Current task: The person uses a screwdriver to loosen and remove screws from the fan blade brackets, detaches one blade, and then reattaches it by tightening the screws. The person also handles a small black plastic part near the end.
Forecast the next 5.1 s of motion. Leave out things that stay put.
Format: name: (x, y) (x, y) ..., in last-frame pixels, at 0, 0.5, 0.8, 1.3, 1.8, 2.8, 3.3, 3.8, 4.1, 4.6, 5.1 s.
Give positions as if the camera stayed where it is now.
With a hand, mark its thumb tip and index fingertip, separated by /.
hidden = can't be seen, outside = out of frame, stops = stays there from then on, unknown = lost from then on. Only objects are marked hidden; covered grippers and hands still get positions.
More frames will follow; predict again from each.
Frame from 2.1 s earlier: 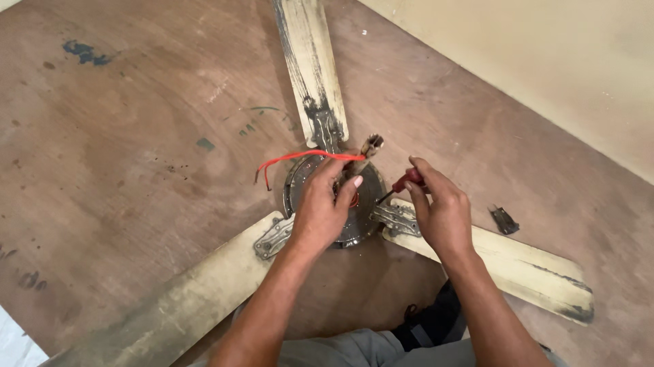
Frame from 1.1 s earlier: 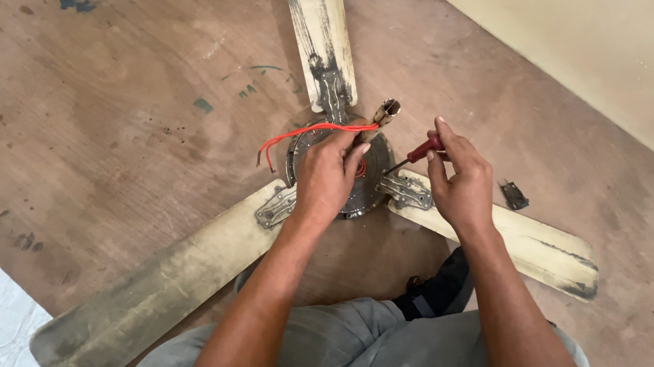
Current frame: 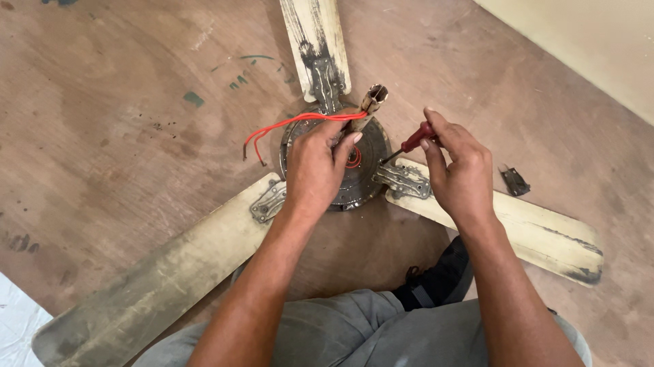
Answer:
left hand: (357, 135)/(353, 110) (357, 134)/(350, 118) (353, 136)/(349, 114) (352, 197)/(335, 151) (345, 251)/(340, 197) stops

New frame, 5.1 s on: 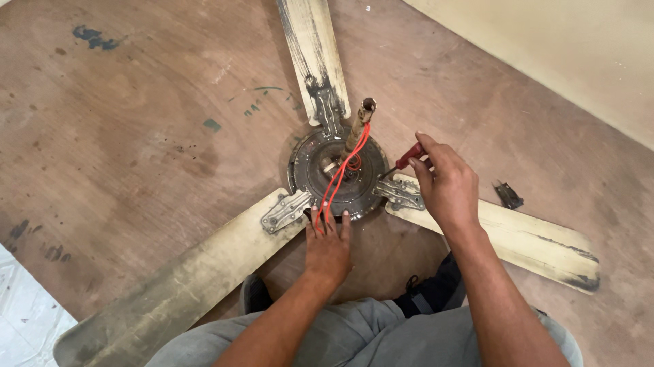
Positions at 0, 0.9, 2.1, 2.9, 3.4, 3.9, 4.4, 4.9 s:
left hand: (353, 266)/(344, 212) (351, 264)/(344, 211) (352, 266)/(344, 212) (345, 260)/(342, 213) (350, 265)/(343, 212) (350, 265)/(342, 213) (390, 201)/(345, 158) (365, 135)/(352, 125)

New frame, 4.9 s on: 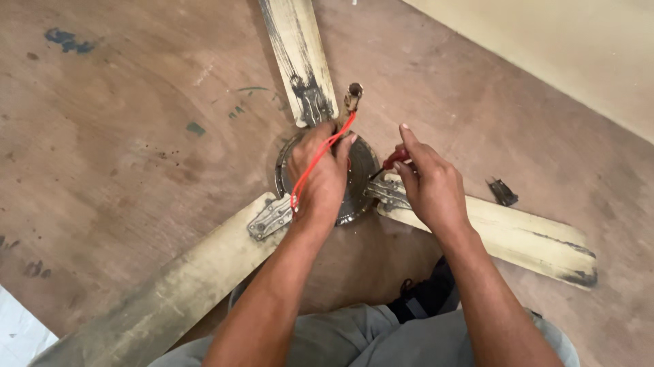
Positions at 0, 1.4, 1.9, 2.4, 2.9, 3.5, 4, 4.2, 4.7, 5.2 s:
left hand: (351, 135)/(338, 125) (298, 248)/(272, 193) (286, 220)/(286, 184) stops
right hand: (398, 164)/(401, 122) (395, 168)/(399, 134) (393, 166)/(393, 132) (395, 168)/(400, 132) (395, 169)/(398, 132) (389, 172)/(398, 130) (391, 172)/(402, 126) (392, 168)/(398, 130) (391, 171)/(394, 140) (389, 168)/(391, 138)

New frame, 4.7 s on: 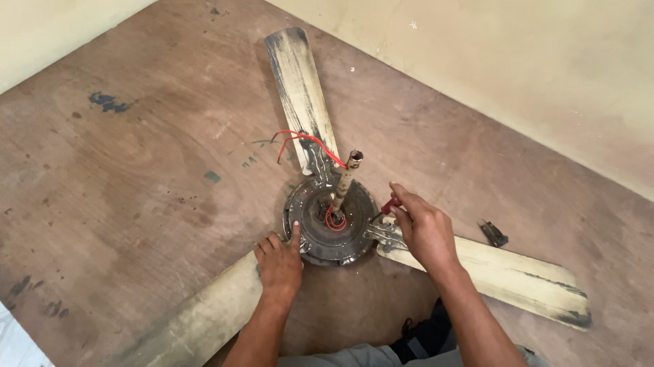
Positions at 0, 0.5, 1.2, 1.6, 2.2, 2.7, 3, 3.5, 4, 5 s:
right hand: (393, 212)/(394, 185) (391, 209)/(391, 183) (391, 209)/(393, 191) (393, 211)/(393, 190) (396, 208)/(398, 190) (399, 206)/(403, 187) (398, 208)/(403, 190) (398, 212)/(405, 193) (398, 220)/(402, 199) (393, 221)/(395, 200)

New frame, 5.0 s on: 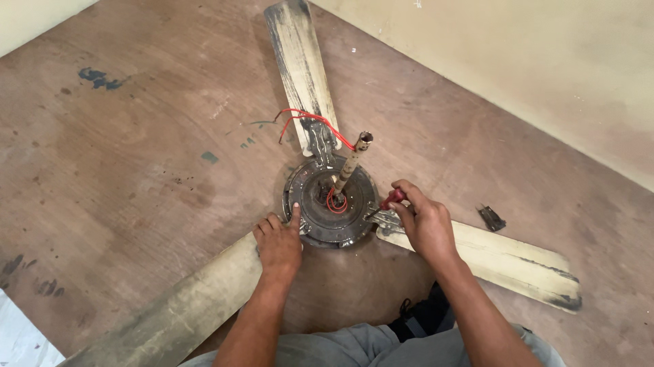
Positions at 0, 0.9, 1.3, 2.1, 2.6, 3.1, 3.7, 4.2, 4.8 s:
red-handled screwdriver: (387, 203) (397, 203) (361, 218) (322, 208) (317, 212) (317, 213) (304, 209) (300, 211) (305, 211)
left hand: (290, 236)/(295, 206) (287, 238)/(290, 204) (295, 252)/(277, 209) (320, 221)/(318, 207) (317, 222)/(315, 209) (317, 222)/(314, 212) (311, 217)/(306, 189) (310, 212)/(304, 205) (316, 214)/(309, 204)
right hand: (394, 204)/(397, 183) (404, 201)/(412, 184) (370, 224)/(379, 204) (325, 219)/(314, 189) (325, 218)/(313, 194) (322, 221)/(312, 197) (328, 236)/(323, 195) (372, 255)/(371, 229) (355, 255)/(365, 236)

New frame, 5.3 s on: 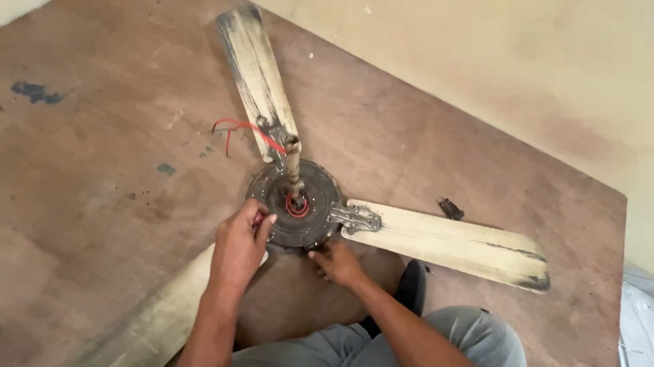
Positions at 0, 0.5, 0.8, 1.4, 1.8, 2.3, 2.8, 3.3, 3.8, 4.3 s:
red-handled screwdriver: (260, 218) (262, 217) (265, 219) (268, 221) (263, 221) (257, 225) (266, 227) (236, 215) (243, 210) (255, 210)
left hand: (278, 212)/(268, 210) (276, 211)/(266, 212) (280, 215)/(270, 213) (281, 217)/(273, 215) (279, 218)/(271, 216) (271, 217)/(264, 218) (281, 222)/(272, 222) (245, 210)/(235, 202) (250, 208)/(243, 203) (264, 211)/(256, 205)
right hand: (315, 252)/(317, 246) (322, 241)/(318, 248) (328, 234)/(323, 239) stops

